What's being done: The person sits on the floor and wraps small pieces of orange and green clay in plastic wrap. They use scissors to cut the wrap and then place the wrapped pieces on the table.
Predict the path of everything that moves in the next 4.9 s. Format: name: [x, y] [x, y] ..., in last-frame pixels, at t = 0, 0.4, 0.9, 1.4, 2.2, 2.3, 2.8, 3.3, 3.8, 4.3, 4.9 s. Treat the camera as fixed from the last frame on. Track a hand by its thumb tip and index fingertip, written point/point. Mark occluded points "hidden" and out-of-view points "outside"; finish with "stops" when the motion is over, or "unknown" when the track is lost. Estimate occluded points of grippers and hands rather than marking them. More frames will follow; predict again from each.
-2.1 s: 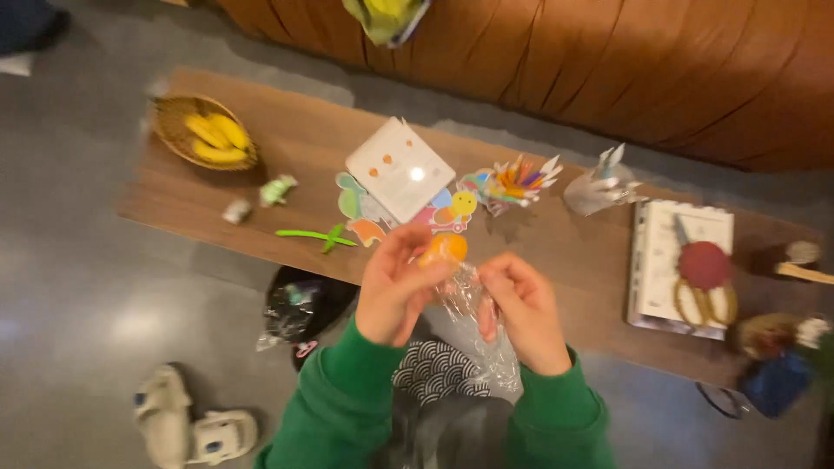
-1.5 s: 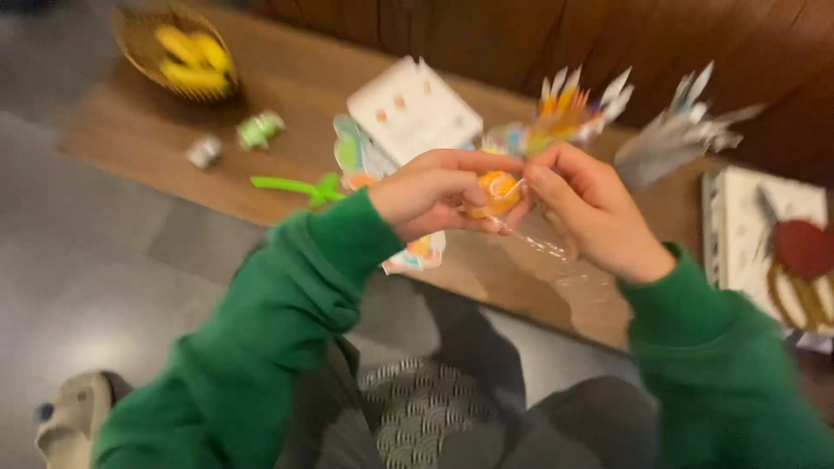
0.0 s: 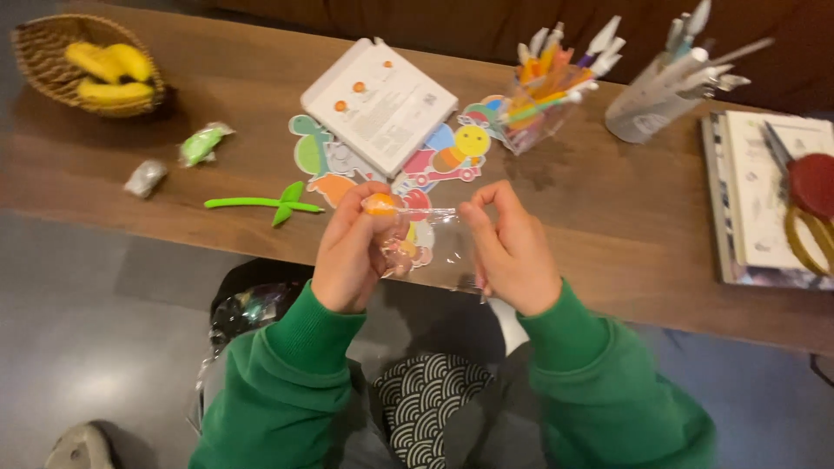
orange clay lump: [380, 205] [397, 206] [437, 211] [457, 216] [485, 204] [486, 203] [489, 203] [481, 215] stops
clear plastic wrap: [437, 245] [486, 247] [532, 240] [536, 230] [558, 235] [560, 235] stops
green clay stem with leaves: [271, 203] [271, 203] [271, 203] [271, 203] [271, 203] [271, 203] [271, 203] [274, 209] [271, 175] [452, 220] [461, 253]
left hand: [391, 222]/[388, 194] [413, 224]/[410, 196] [442, 181]/[447, 182] [463, 189]/[462, 194] [502, 203]/[488, 184] [504, 205]/[487, 193] [513, 202]/[494, 179] [233, 226]/[248, 182] [259, 190]/[250, 188] [437, 249]/[425, 233] [470, 262]/[463, 241]
right hand: [467, 208]/[469, 217] [503, 219]/[504, 220] [535, 208]/[537, 208] [547, 204]/[557, 228] [564, 223]/[577, 228] [571, 222]/[591, 228] [641, 203]/[646, 221] [546, 187]/[539, 202] [471, 245]/[477, 259] [488, 270]/[481, 210] [480, 265]/[477, 244]

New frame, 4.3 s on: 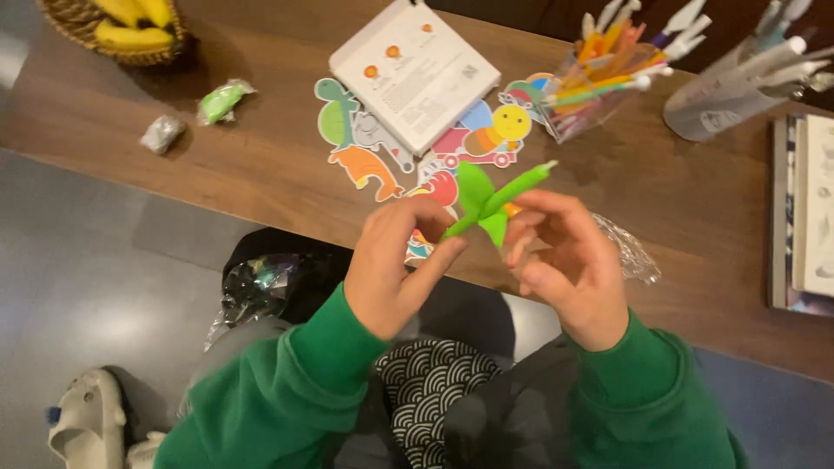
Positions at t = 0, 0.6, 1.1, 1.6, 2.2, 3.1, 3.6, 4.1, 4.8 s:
green clay stem with leaves: [485, 208] [489, 247] [490, 236] [463, 191] [475, 152] [506, 173] [497, 192] [503, 181] [505, 173]
left hand: [465, 241]/[453, 222] [502, 259]/[497, 236] [497, 234]/[506, 231] [429, 180]/[449, 185] [490, 192]/[489, 171] [522, 214]/[520, 198] [491, 214]/[509, 181] [513, 202]/[514, 184] [512, 197]/[502, 180]
right hand: [522, 271]/[519, 200] [513, 263]/[511, 239] [529, 248]/[528, 240] [508, 240]/[515, 192] [486, 214]/[479, 196] [533, 173]/[525, 171] [524, 192]/[528, 164] [554, 170]/[536, 152] [587, 155]/[550, 154]

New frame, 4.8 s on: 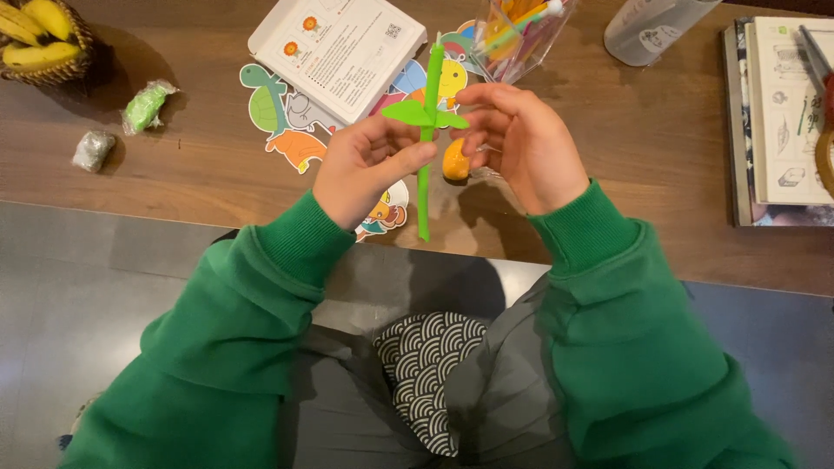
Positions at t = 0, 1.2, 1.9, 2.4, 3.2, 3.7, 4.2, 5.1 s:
green clay stem with leaves: [427, 130] [432, 154] [432, 129] stops
left hand: [431, 153]/[423, 138] [437, 153]/[436, 135] [429, 146]/[434, 126] [423, 144]/[433, 130] [417, 141]/[427, 124] [420, 144]/[427, 123] stops
right hand: [492, 95]/[459, 101] [444, 168]/[443, 137] [473, 125]/[461, 141] [515, 85]/[459, 135] [511, 81]/[452, 133] [513, 82]/[458, 131] [515, 81]/[451, 135] [491, 95]/[469, 122]

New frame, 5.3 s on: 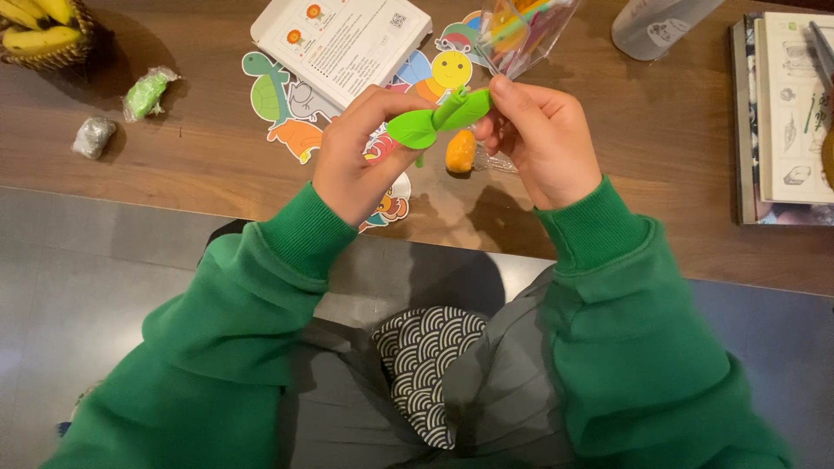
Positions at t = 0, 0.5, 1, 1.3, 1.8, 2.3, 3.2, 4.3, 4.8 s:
green clay stem with leaves: [438, 121] [428, 109] [392, 84] [397, 73] [401, 64] [390, 79] [431, 114] [417, 118] [420, 123]
thin white stick: hidden hidden hidden hidden hidden hidden [480, 84] [604, 6] hidden
left hand: [422, 136]/[431, 111] [419, 125]/[428, 107] [394, 103]/[384, 76] [398, 97]/[397, 69] [411, 113]/[422, 96] [412, 115]/[405, 104] [442, 140]/[435, 112] [425, 127]/[398, 142] [427, 131]/[397, 147]
right hand: [497, 84]/[475, 113] [497, 82]/[460, 108] [444, 141]/[432, 124] [421, 159]/[411, 146] [421, 160]/[411, 150] [442, 157]/[435, 129] [443, 135]/[440, 132] [683, 2]/outside outside

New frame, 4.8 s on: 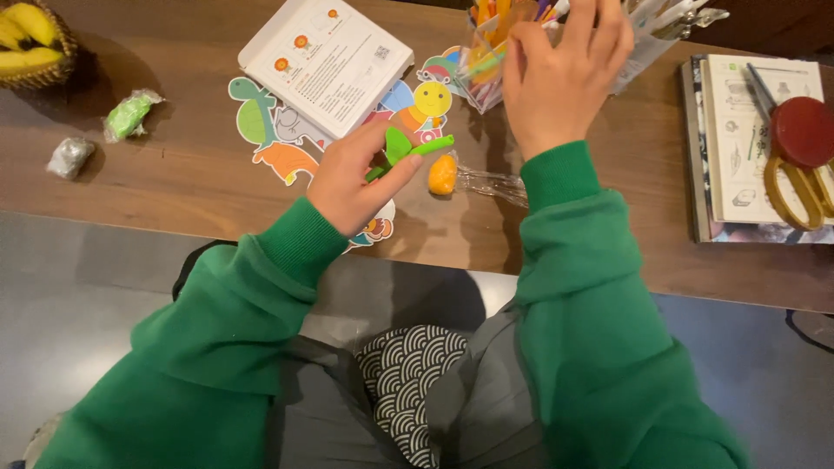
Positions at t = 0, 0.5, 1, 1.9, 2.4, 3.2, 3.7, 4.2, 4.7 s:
green clay stem with leaves: [408, 150] [409, 145] [446, 155] [386, 135] [377, 131] [367, 117] [420, 140] [445, 166] [457, 141]
left hand: [415, 157]/[386, 171] [416, 157]/[421, 141] [425, 185]/[421, 164] [404, 154]/[390, 142] [392, 147]/[377, 125] [380, 129]/[365, 113] [408, 152]/[410, 128] [423, 196]/[441, 183] [430, 162]/[441, 152]
right hand: [524, 31]/[523, 37] [467, 146]/[463, 109] [486, 136]/[472, 132] [423, 176]/[415, 174] [419, 178]/[415, 177] [421, 177]/[415, 167] [454, 148]/[451, 124] [443, 152]/[444, 108] [463, 136]/[472, 104]

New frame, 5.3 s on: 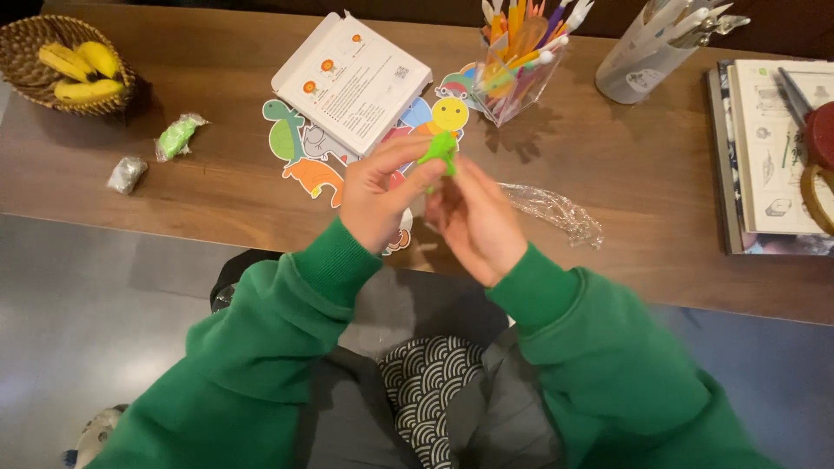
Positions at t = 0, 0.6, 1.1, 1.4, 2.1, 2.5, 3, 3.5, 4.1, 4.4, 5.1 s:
green clay stem with leaves: [440, 151] [570, 129] hidden hidden hidden [371, 195] [408, 178] [349, 196] [338, 226] [333, 241] [363, 244]
round red coaster: [822, 135] [822, 135] [822, 135] [822, 135] [822, 135] [822, 135] [822, 135] [822, 135] [822, 135] outside [623, 151]
left hand: [442, 166]/[444, 147] [499, 244]/[511, 190] [389, 162]/[417, 124] [375, 155]/[406, 149] [384, 160]/[392, 139] [373, 207]/[352, 160] [398, 220]/[329, 140] [319, 161]/[339, 149] [345, 167]/[364, 154] [298, 182]/[374, 192] [381, 207]/[407, 205]
right hand: [454, 162]/[439, 157] [583, 95]/[550, 106] [425, 169]/[449, 107] [369, 186]/[402, 110] [360, 140]/[361, 73] [364, 149]/[389, 113] [374, 151]/[391, 116] [367, 172]/[364, 167] [500, 185]/[510, 112] [796, 137]/outside [661, 135]/[658, 132]

